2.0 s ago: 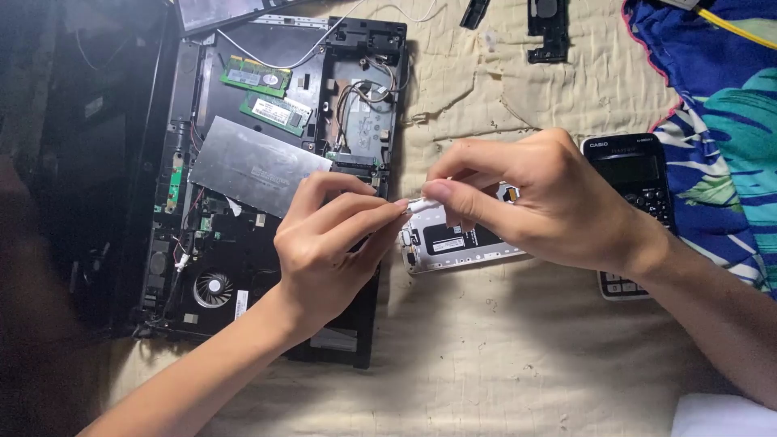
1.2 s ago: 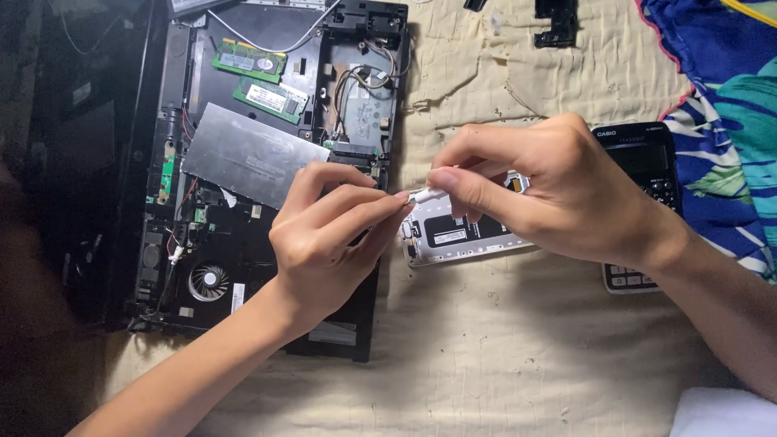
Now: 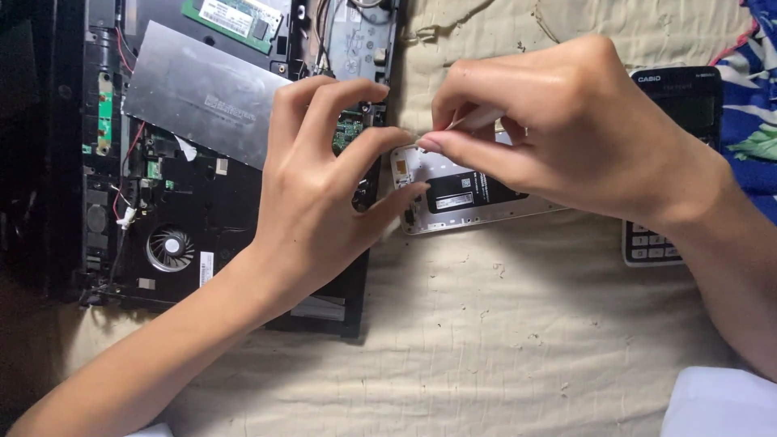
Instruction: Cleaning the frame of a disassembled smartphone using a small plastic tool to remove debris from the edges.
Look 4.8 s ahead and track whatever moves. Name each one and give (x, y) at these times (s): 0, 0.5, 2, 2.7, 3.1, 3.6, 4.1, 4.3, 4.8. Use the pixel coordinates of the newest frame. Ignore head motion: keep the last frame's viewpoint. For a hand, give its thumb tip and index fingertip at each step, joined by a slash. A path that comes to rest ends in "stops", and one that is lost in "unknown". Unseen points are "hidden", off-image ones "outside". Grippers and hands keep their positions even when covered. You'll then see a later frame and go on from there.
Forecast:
white precision screwdriver: (476, 120) (471, 122) (448, 126) (453, 137) (458, 133) (461, 130) (463, 132) (464, 132) (446, 129)
left hand: (431, 171)/(403, 138) (414, 154)/(407, 149) (407, 157)/(384, 131) (405, 151)/(394, 159) (404, 153)/(395, 157) (399, 150)/(399, 156) (400, 154)/(392, 163) (413, 164)/(401, 151) (422, 175)/(391, 137)
right hand: (425, 148)/(448, 129) (417, 142)/(451, 130) (414, 135)/(431, 128) (405, 150)/(430, 146) (403, 142)/(435, 145) (402, 140)/(435, 141) (406, 143)/(436, 143) (405, 145)/(435, 145) (414, 133)/(427, 128)

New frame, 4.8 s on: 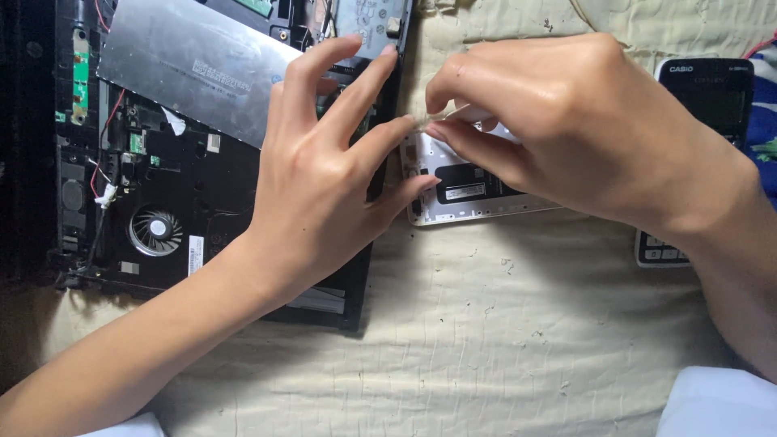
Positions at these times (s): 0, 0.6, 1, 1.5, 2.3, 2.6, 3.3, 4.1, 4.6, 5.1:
left hand: (439, 162)/(408, 118) (441, 161)/(411, 119) (436, 163)/(408, 113) (437, 162)/(412, 113) (429, 166)/(409, 108) (434, 177)/(391, 122) (439, 199)/(405, 158) (444, 197)/(398, 159) stops
right hand: (437, 116)/(453, 110) (429, 118)/(448, 110) (423, 116)/(445, 110) (424, 117)/(448, 108) (409, 115)/(456, 100) (388, 97)/(429, 84) (426, 121)/(386, 53) (417, 132)/(432, 110) (423, 107)/(460, 124) (428, 120)/(450, 127)

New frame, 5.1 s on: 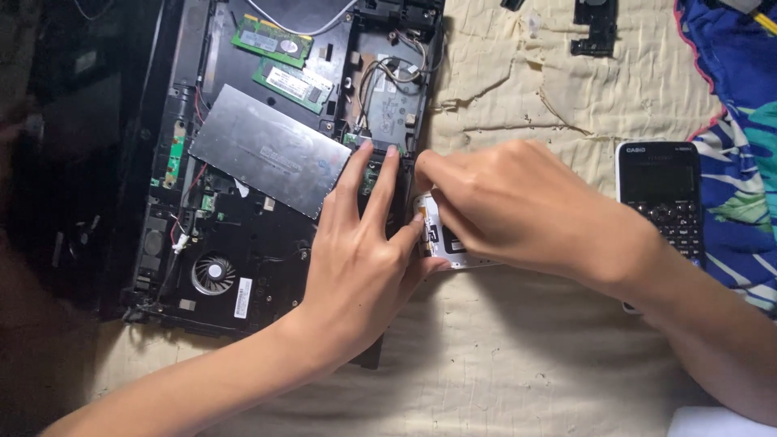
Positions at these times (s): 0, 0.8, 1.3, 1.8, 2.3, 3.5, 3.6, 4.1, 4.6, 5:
white precision screwdriver: hidden (442, 196) hidden hidden hidden hidden hidden (637, 97) (592, 98) (561, 160)
left hand: (451, 254)/(412, 223) (453, 250)/(410, 220) (450, 253)/(413, 218) (458, 252)/(416, 222) (460, 253)/(415, 221) (470, 253)/(402, 247) (471, 253)/(405, 247) (457, 239)/(445, 198) (450, 239)/(448, 192) (452, 224)/(450, 215)
right hand: (440, 192)/(456, 198) (463, 208)/(471, 208) (434, 195)/(460, 190) (427, 268)/(447, 199) (450, 223)/(452, 211) (444, 192)/(453, 201) (460, 192)/(444, 193) (608, 108)/(597, 98) (575, 105)/(558, 82) (547, 173)/(520, 138)

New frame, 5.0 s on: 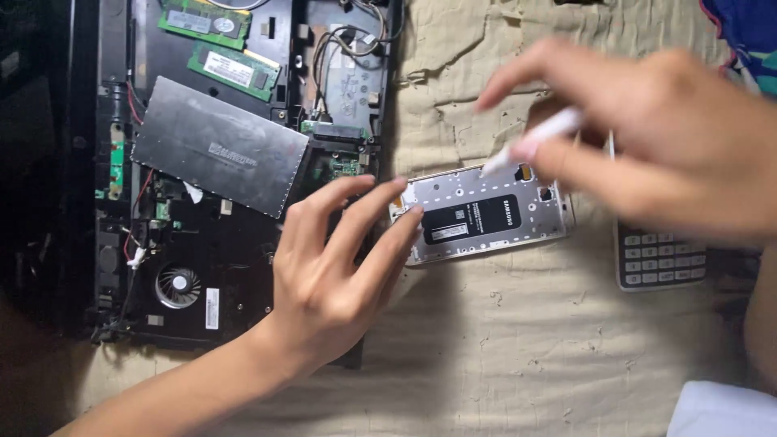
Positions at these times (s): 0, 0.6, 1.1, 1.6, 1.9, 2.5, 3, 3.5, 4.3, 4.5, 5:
white precision screwdriver: (537, 137) (486, 214) (485, 205) (484, 195) (456, 203) (451, 217) (471, 238) (473, 258) (473, 242) (472, 231) (557, 240)
left hand: (414, 222)/(412, 211) (423, 236)/(417, 229) (423, 237)/(413, 230) (407, 238)/(405, 228) (320, 278)/(348, 252) (342, 277)/(356, 249) (354, 290)/(368, 250) (375, 313)/(372, 293) (375, 297)/(380, 274) (380, 289)/(385, 265) (417, 327)/(380, 213)
right hand: (520, 153)/(489, 114) (466, 230)/(415, 172) (461, 226)/(405, 169) (461, 217)/(414, 157) (468, 189)/(425, 196) (465, 208)/(431, 211) (455, 261)/(429, 233) (457, 279)/(426, 263) (453, 258)/(424, 251) (451, 246)/(424, 241) (527, 264)/(488, 245)

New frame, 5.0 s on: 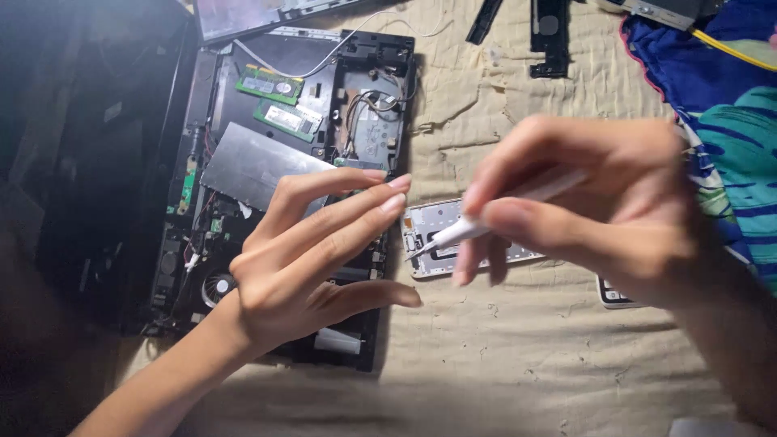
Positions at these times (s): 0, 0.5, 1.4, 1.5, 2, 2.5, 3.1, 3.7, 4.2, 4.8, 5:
white precision screwdriver: (507, 209) hidden hidden hidden hidden hidden hidden (508, 255) hidden hidden hidden
left hand: (422, 293)/(398, 201) (443, 310)/(479, 241) (446, 309)/(476, 246) (447, 308)/(476, 246) (447, 309)/(477, 245) (446, 304)/(470, 249) stops
right hand: (489, 222)/(467, 217) (548, 252)/(563, 253) (519, 255)/(530, 253) (517, 254)/(529, 256) (507, 257)/(531, 260) (500, 268)/(527, 263) (503, 264)/(516, 258) (508, 267)/(514, 255) (500, 265)/(523, 261) (500, 269)/(494, 230) (514, 291)/(490, 254)

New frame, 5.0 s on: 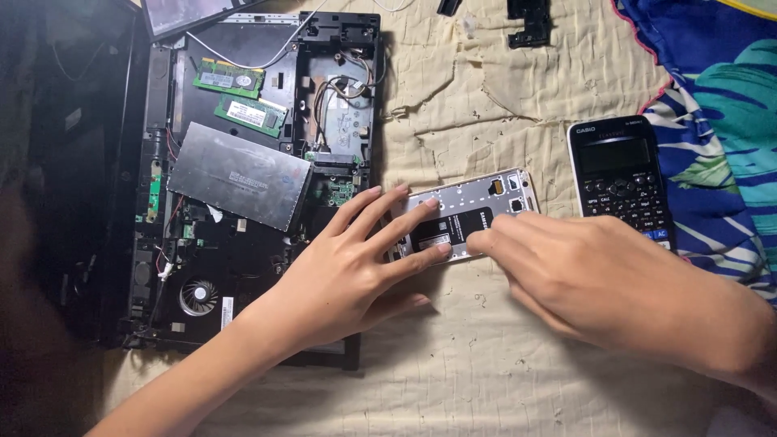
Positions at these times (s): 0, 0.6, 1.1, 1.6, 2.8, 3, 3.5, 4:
right hand: (503, 288)/(477, 250) (503, 272)/(484, 243) (521, 270)/(500, 250) (499, 263)/(502, 240) (499, 263)/(507, 262) (490, 259)/(509, 251) (492, 255)/(496, 240) (510, 272)/(509, 267)

